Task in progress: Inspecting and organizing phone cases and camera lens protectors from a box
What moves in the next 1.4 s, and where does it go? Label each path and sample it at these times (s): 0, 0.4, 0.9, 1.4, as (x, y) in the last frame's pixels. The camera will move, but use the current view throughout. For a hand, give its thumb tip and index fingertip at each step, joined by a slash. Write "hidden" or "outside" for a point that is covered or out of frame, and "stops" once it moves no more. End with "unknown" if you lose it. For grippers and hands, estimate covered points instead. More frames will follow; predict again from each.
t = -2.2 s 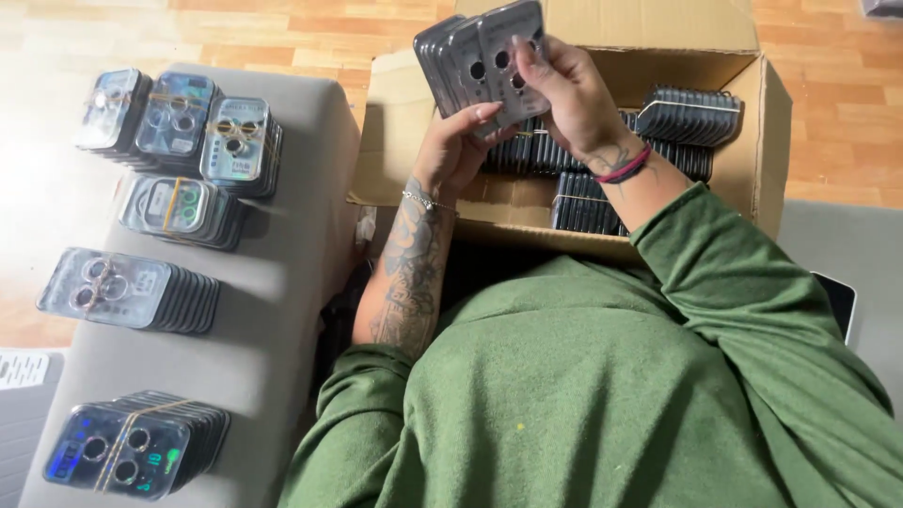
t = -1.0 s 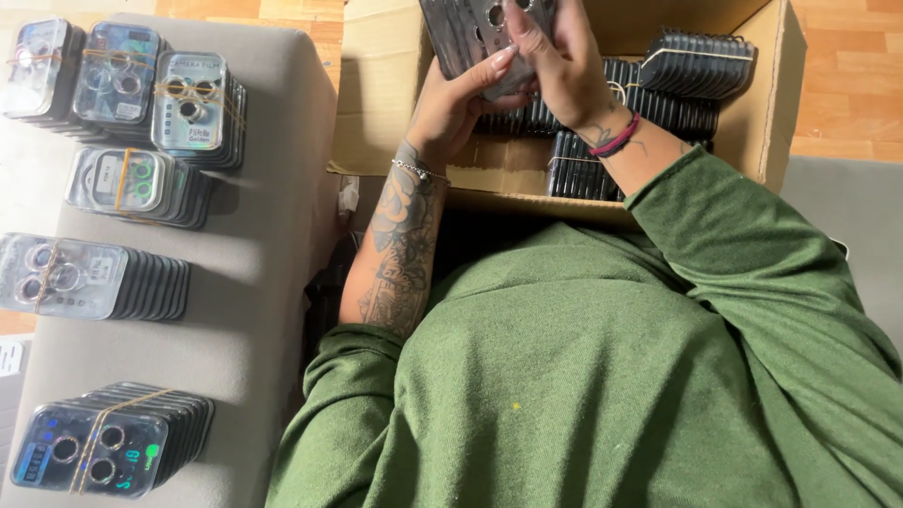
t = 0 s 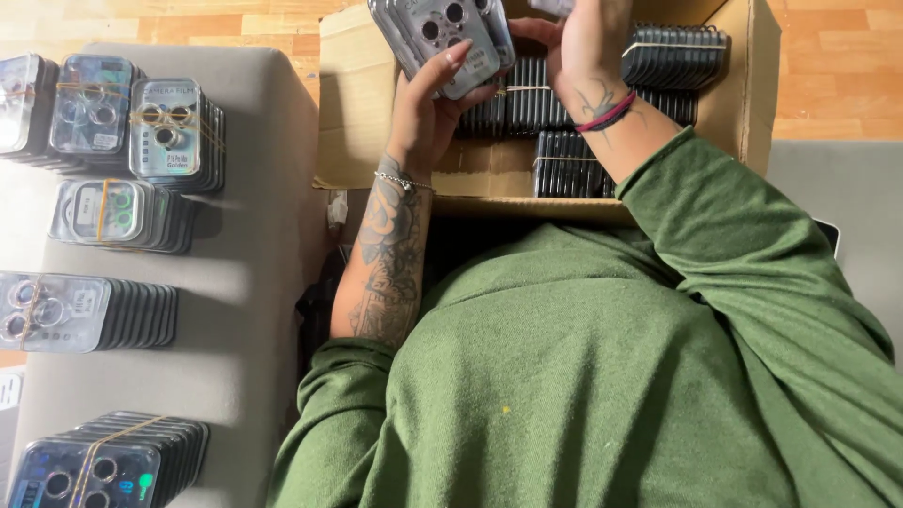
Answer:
stack of lens protector packs: (444, 35) (436, 41) (445, 54) (450, 57)
left hand: (461, 53)/(473, 37) (462, 51)/(474, 37) (452, 69)/(479, 47) (459, 63)/(468, 41)

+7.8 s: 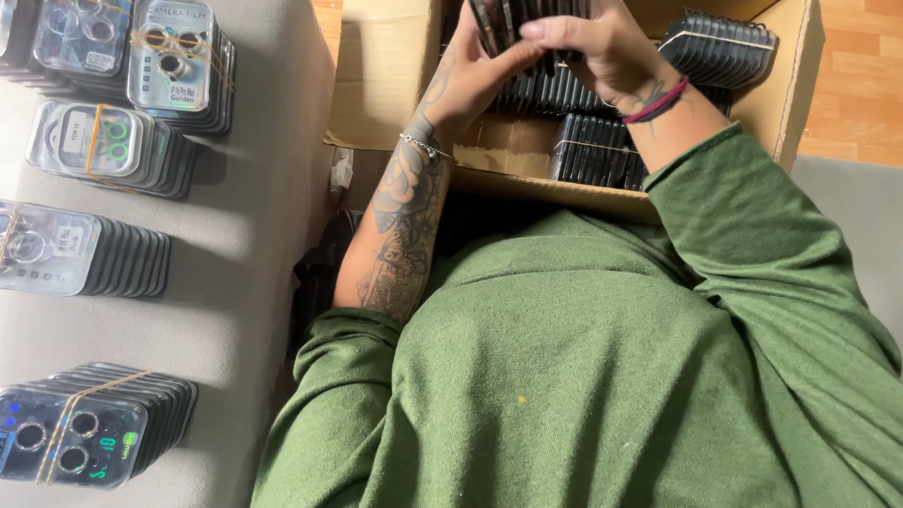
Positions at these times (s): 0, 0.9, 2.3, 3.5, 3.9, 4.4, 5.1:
stack of lens protector packs: (528, 24) (690, 96) (752, 130) stops
single lens protector pack: hidden (622, 95) (630, 102) (660, 110) (651, 113) (628, 126) (629, 124)
left hand: (542, 42)/(517, 5) (657, 159)/(653, 111) (614, 56)/(677, 63) (652, 78)/(668, 103) (663, 74)/(670, 88) (639, 63)/(650, 70) (673, 62)/(656, 72)
right hand: (528, 28)/(522, 9) (645, 134)/(682, 58) (611, 154)/(654, 24) (601, 144)/(671, 68) (609, 127)/(666, 62) (586, 156)/(659, 64) (609, 159)/(656, 55)

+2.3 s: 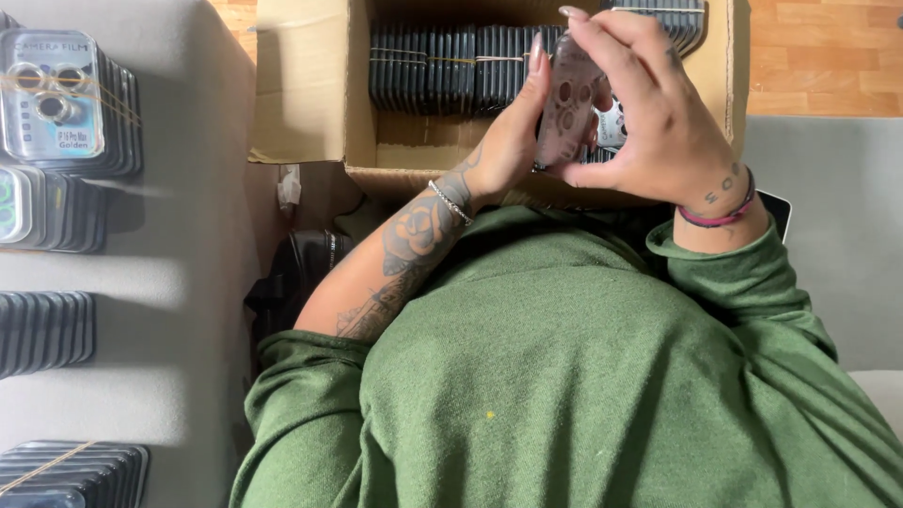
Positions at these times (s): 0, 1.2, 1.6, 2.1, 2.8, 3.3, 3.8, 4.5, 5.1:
single lens protector pack: (567, 102) (596, 111) (587, 114) (570, 125) (570, 123) (562, 122) (566, 120) stops
left hand: (545, 54)/(612, 54) (582, 80)/(605, 100) (592, 75)/(606, 83) (572, 58)/(588, 61) (603, 60)/(592, 65) (584, 50)/(596, 76) (600, 62)/(588, 48) (576, 65)/(593, 43) (573, 69)/(600, 65)
right hand: (554, 157)/(577, 22) (540, 151)/(600, 67) (547, 130)/(595, 60) (529, 161)/(589, 62) (555, 159)/(587, 50) (540, 160)/(588, 59) (536, 161)/(591, 62) (541, 155)/(590, 58) (534, 154)/(593, 67)

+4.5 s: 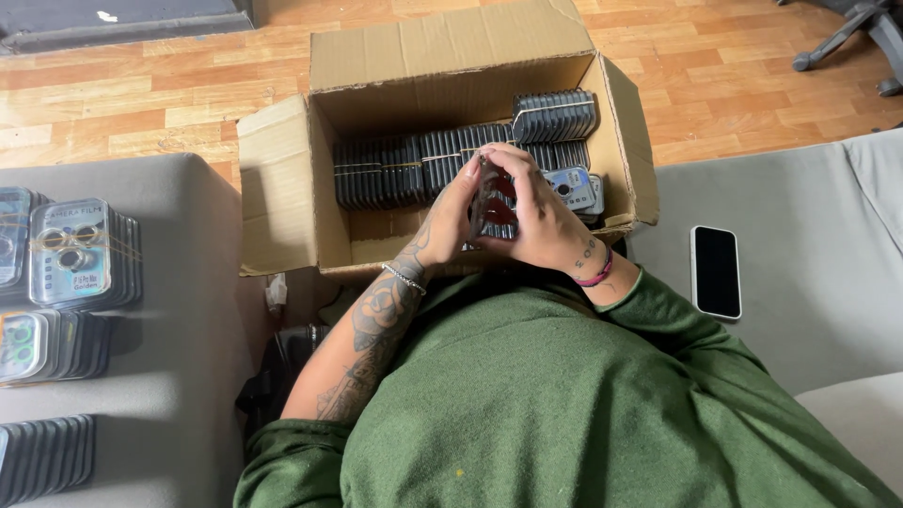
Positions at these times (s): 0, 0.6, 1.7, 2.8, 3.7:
left hand: (483, 163)/(499, 143) (481, 167)/(507, 159) (482, 159)/(503, 168) (455, 148)/(499, 167) (471, 147)/(513, 171)
right hand: (474, 234)/(486, 160) (466, 234)/(489, 166) (472, 238)/(489, 159) (530, 165)/(565, 15) (704, 195)/(741, 135)

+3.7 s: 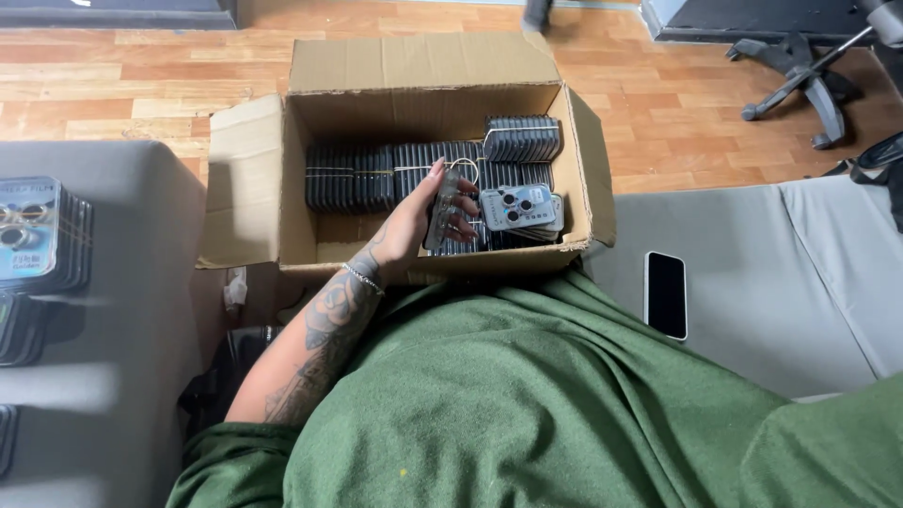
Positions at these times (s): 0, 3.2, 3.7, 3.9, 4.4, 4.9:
single lens protector pack: (443, 209) hidden hidden hidden (404, 192) (427, 153)

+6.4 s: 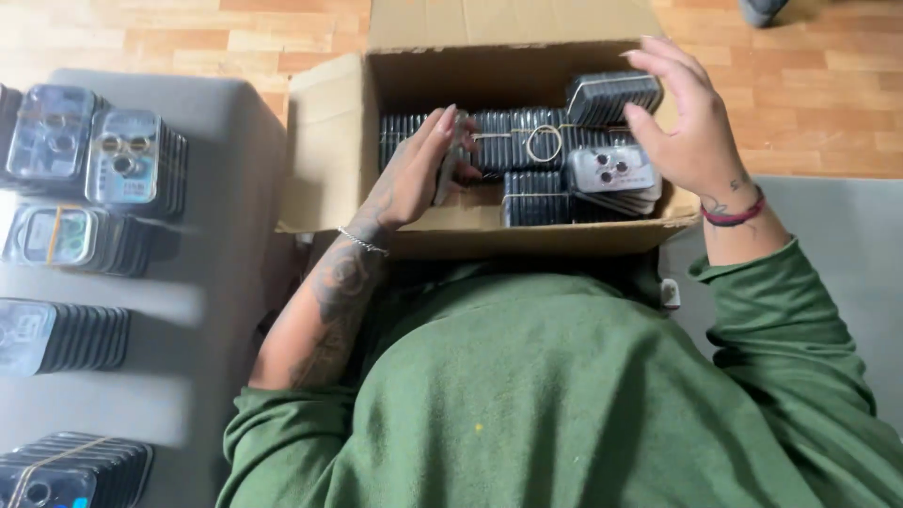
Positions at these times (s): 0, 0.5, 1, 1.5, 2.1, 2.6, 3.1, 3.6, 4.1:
single lens protector pack: (453, 155) (462, 194) (457, 203) (450, 199) (443, 189) (444, 171) (434, 174) (404, 169) (420, 153)
left hand: (450, 114)/(478, 130) (457, 162)/(488, 150) (445, 175)/(478, 185) (440, 176)/(474, 195) (403, 163)/(468, 148) (422, 179)/(445, 135) (407, 172)/(448, 141) (360, 167)/(421, 126) (374, 140)/(431, 112)
right hand: (634, 106)/(631, 57) (450, 233)/(458, 134) (436, 251)/(453, 166) (436, 240)/(453, 164) (438, 270)/(471, 118) (461, 213)/(451, 141) (450, 205)/(440, 163) (410, 186)/(414, 164) (407, 188)/(443, 145)

